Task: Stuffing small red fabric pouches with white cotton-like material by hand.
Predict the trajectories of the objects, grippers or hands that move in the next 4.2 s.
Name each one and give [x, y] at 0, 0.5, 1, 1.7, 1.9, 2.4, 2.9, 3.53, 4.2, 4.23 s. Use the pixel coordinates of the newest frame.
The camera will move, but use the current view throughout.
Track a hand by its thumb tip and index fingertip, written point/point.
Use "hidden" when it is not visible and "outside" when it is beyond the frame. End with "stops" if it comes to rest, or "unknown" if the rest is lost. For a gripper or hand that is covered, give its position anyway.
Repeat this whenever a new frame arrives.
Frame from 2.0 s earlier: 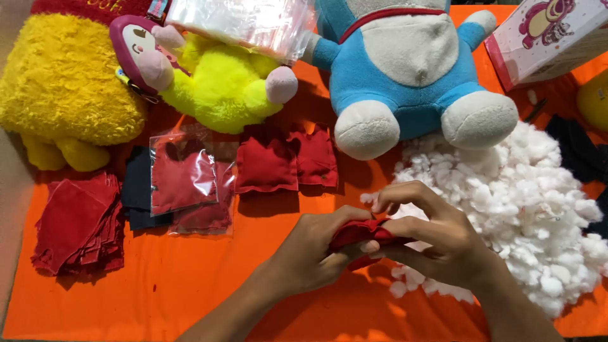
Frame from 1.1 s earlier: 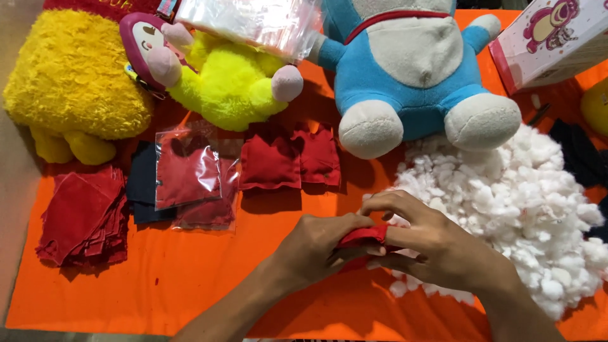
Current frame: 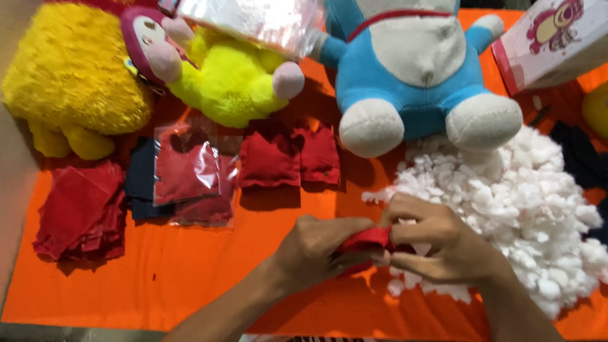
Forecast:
red fabric pouch: [363, 243] [362, 240] [364, 226] [363, 220] [361, 219] [353, 206] [361, 218] [359, 219] [361, 225] [361, 225]
left hand: [379, 259]/[374, 228] [379, 257]/[375, 235] [377, 242]/[379, 218] [364, 226]/[374, 209] [362, 224]/[373, 208] [341, 214]/[361, 187] [355, 226]/[369, 201] [360, 229]/[369, 209] stops
right hand: [379, 256]/[387, 251] [380, 254]/[405, 251] [378, 237]/[376, 234] [377, 233]/[391, 232] [379, 228]/[388, 230] [374, 219]/[372, 205] [370, 243]/[368, 233] [364, 253]/[356, 229] [363, 243]/[370, 226] [363, 242]/[372, 227]

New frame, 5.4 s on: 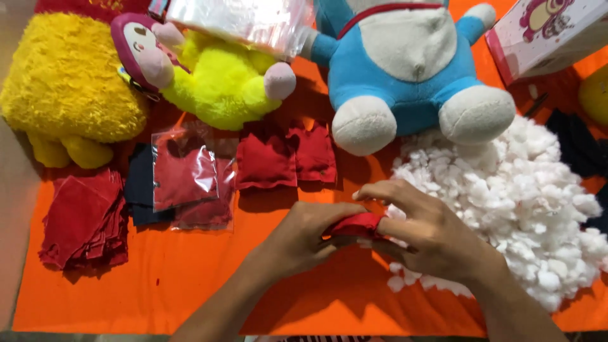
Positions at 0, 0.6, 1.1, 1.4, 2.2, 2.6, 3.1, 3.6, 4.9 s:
red fabric pouch: [355, 226] [359, 225] [362, 227] [359, 225] [360, 220] [353, 218] [352, 215] [351, 215] [348, 203]
left hand: [354, 237]/[365, 217] [358, 233]/[374, 214] [362, 237]/[374, 208] [361, 236]/[374, 207] [356, 232]/[371, 204] [362, 230]/[367, 208] [355, 224]/[360, 203] [351, 219]/[361, 205] [349, 210]/[346, 197]
right hand: [363, 240]/[367, 223] [365, 238]/[375, 222] [375, 245]/[382, 226] [369, 244]/[367, 224] [374, 235]/[372, 218] [376, 231]/[377, 215] [377, 231]/[375, 208] [378, 227]/[378, 218] [388, 204]/[377, 189]

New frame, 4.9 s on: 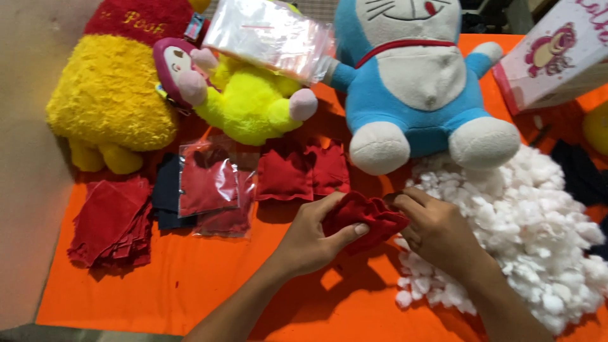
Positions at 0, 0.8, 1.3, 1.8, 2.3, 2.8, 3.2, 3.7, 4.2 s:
small white cotton tuft: hidden hidden hidden hidden [414, 195] [413, 201] [394, 216] [393, 222] [391, 226]
left hand: [364, 226]/[361, 214] [368, 227]/[365, 217] [369, 227]/[363, 216] [366, 223]/[364, 207] [359, 219]/[358, 198] [370, 232]/[371, 206] [374, 237]/[375, 212] stops
right hand: [399, 222]/[389, 207] [401, 211]/[395, 200] [399, 209]/[396, 194] [403, 207]/[415, 193] [413, 204]/[410, 179] [417, 214]/[413, 199] [396, 225]/[400, 214] [401, 229]/[397, 221] [400, 233]/[394, 221]

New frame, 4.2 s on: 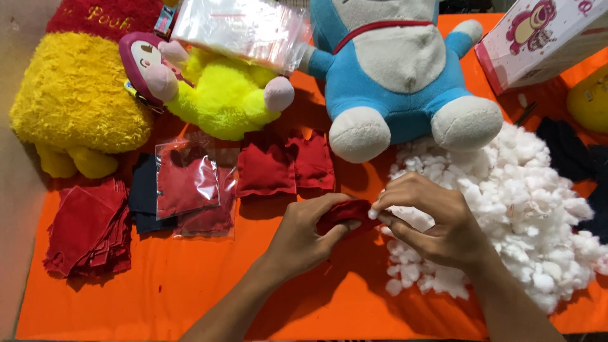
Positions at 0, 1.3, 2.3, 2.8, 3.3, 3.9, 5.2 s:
small white cotton tuft: [373, 214] [377, 197] [369, 209] [374, 212] hidden hidden hidden
right hand: [382, 220]/[376, 209] [386, 204]/[384, 196] [374, 218]/[375, 214] [385, 217]/[383, 208] [370, 211]/[366, 199] [362, 232]/[355, 217] [367, 231]/[360, 210]

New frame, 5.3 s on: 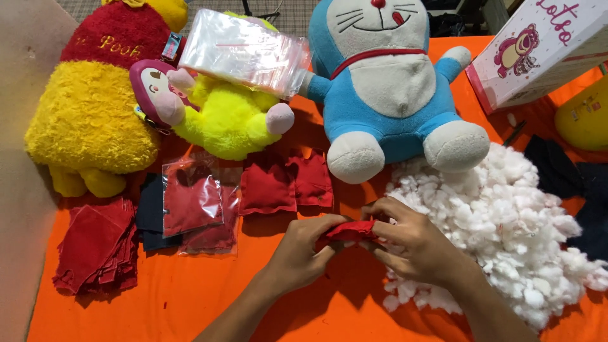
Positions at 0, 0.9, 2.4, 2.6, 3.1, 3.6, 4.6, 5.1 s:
red fabric pouch: [349, 231] [343, 225] [343, 226] [341, 222] [343, 226] [342, 225] [358, 244] [359, 242]
small white cotton tuft: hidden hidden hidden hidden hidden [382, 205] [369, 214] [361, 214]
left hand: [350, 240]/[353, 227] [348, 234]/[344, 217] [348, 236]/[343, 212] [344, 232]/[338, 210] [349, 235]/[342, 216] [346, 233]/[342, 215] [362, 252]/[366, 234] [361, 250]/[364, 226]
right hand: [365, 247]/[356, 229] [387, 226]/[381, 187] [380, 225]/[377, 208] [384, 221]/[378, 215] [389, 212]/[379, 208] [381, 211]/[380, 200] [376, 220]/[367, 203] [385, 227]/[358, 211]

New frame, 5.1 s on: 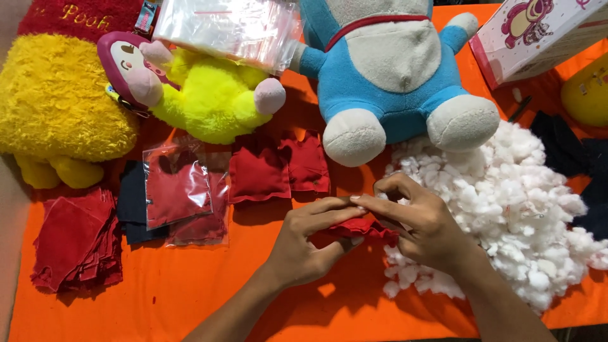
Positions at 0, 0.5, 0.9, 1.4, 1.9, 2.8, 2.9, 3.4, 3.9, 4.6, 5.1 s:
red fabric pouch: [359, 228] [358, 224] [344, 214] [352, 224] [346, 222] [344, 219] [343, 218] [338, 225] stops
small white cotton tuft: [361, 198] [353, 198] [348, 189] [358, 202] [374, 195] [369, 209] [368, 206] hidden hidden [367, 215] hidden
left hand: [360, 236]/[364, 211] [357, 230]/[361, 202] [344, 222]/[343, 194] [350, 230]/[354, 209] [345, 225]/[356, 206] [350, 225]/[354, 199] [349, 224]/[353, 199] [349, 229]/[353, 205] [355, 233]/[353, 212] [359, 235]/[354, 206] [342, 231]/[357, 209]
right hand: [386, 210]/[357, 194] [378, 214]/[359, 189] [398, 182]/[391, 168] [370, 217]/[358, 201] [379, 202]/[376, 191] [374, 208]/[372, 199] [372, 208]/[370, 204] [378, 221]/[361, 219] [363, 236]/[358, 219] [364, 227]/[373, 208] [362, 241]/[350, 222]

